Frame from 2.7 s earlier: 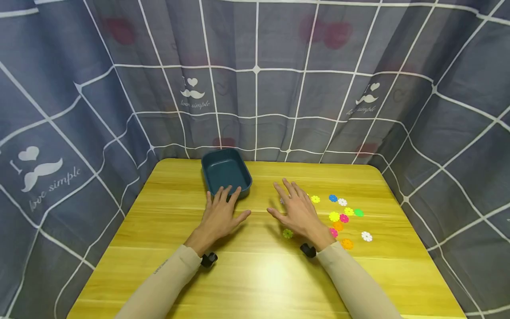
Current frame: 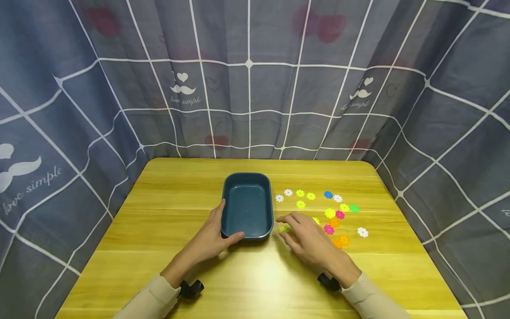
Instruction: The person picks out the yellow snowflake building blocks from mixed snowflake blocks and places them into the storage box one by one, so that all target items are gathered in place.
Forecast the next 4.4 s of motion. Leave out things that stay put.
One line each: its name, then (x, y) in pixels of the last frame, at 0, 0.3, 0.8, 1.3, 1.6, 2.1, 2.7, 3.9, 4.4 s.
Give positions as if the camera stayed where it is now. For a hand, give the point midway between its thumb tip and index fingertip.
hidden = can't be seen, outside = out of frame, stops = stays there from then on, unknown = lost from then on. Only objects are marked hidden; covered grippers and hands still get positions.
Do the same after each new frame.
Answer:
yellow snowflake block: (330, 213) (330, 213) (330, 213) (328, 213) (327, 212) (328, 213) (327, 214) (314, 199) (295, 194)
right hand: (277, 230) (314, 215) (328, 216) (326, 215) (326, 216) (327, 217) (326, 217) (310, 204) (290, 199)

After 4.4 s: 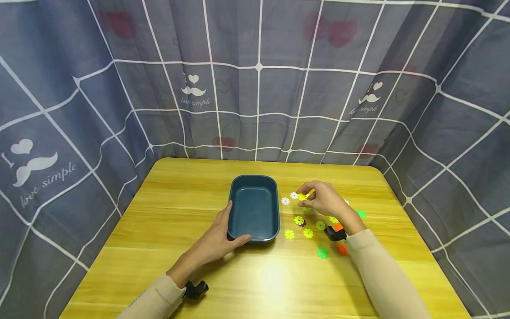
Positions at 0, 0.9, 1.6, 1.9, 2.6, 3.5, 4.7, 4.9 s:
yellow snowflake block: (302, 197) (283, 193) (277, 192) (273, 190) (265, 189) (256, 188) (247, 188) (245, 188)
right hand: (297, 202) (279, 197) (272, 195) (269, 194) (261, 192) (251, 191) (242, 191) (241, 191)

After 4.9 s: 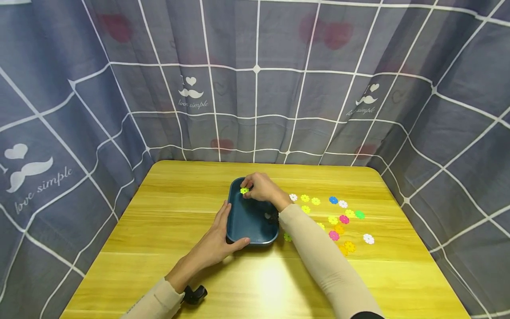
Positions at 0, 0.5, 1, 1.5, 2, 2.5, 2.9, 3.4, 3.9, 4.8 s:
right hand: (240, 193) (238, 193) (237, 195) (238, 194) (239, 194) (239, 193) (243, 192) (252, 196) (263, 199) (286, 208)

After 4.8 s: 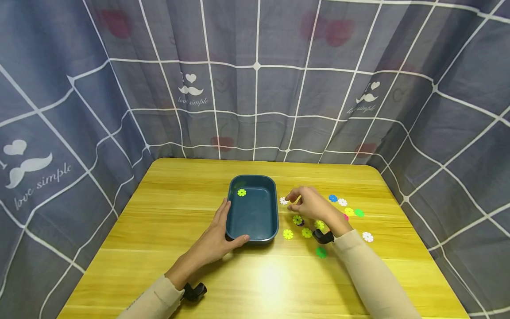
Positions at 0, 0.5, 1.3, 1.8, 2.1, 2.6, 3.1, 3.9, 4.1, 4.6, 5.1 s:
yellow snowflake block: (297, 219) (297, 219) (297, 219) (298, 220) (297, 219) (298, 218) (299, 216) (295, 210) (291, 206) (279, 201) (272, 198)
right hand: (286, 206) (292, 218) (294, 223) (295, 224) (295, 224) (296, 222) (297, 220) (293, 214) (289, 211) (277, 205) (269, 202)

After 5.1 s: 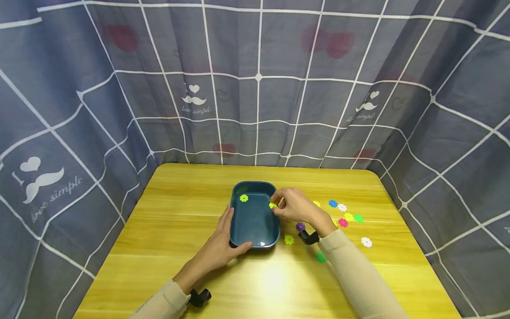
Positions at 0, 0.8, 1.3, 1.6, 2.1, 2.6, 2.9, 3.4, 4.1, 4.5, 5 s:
yellow snowflake block: (273, 205) (264, 203) (253, 200) (248, 200) (244, 202) (241, 203) stops
right hand: (270, 209) (261, 206) (249, 203) (245, 201) (242, 204) (238, 205) (238, 206) (238, 207) (239, 207) (240, 206) (244, 203)

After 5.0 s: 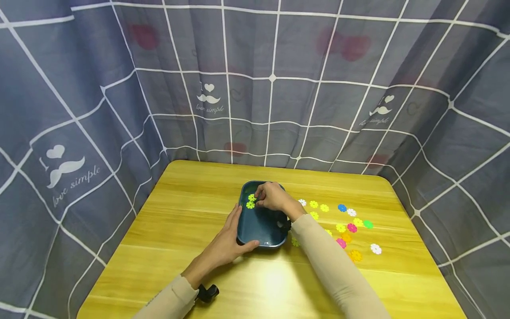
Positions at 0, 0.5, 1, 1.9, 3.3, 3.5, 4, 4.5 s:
right hand: (253, 202) (255, 201) (260, 202) (279, 200) (294, 224) (292, 231) (293, 243) (295, 245)

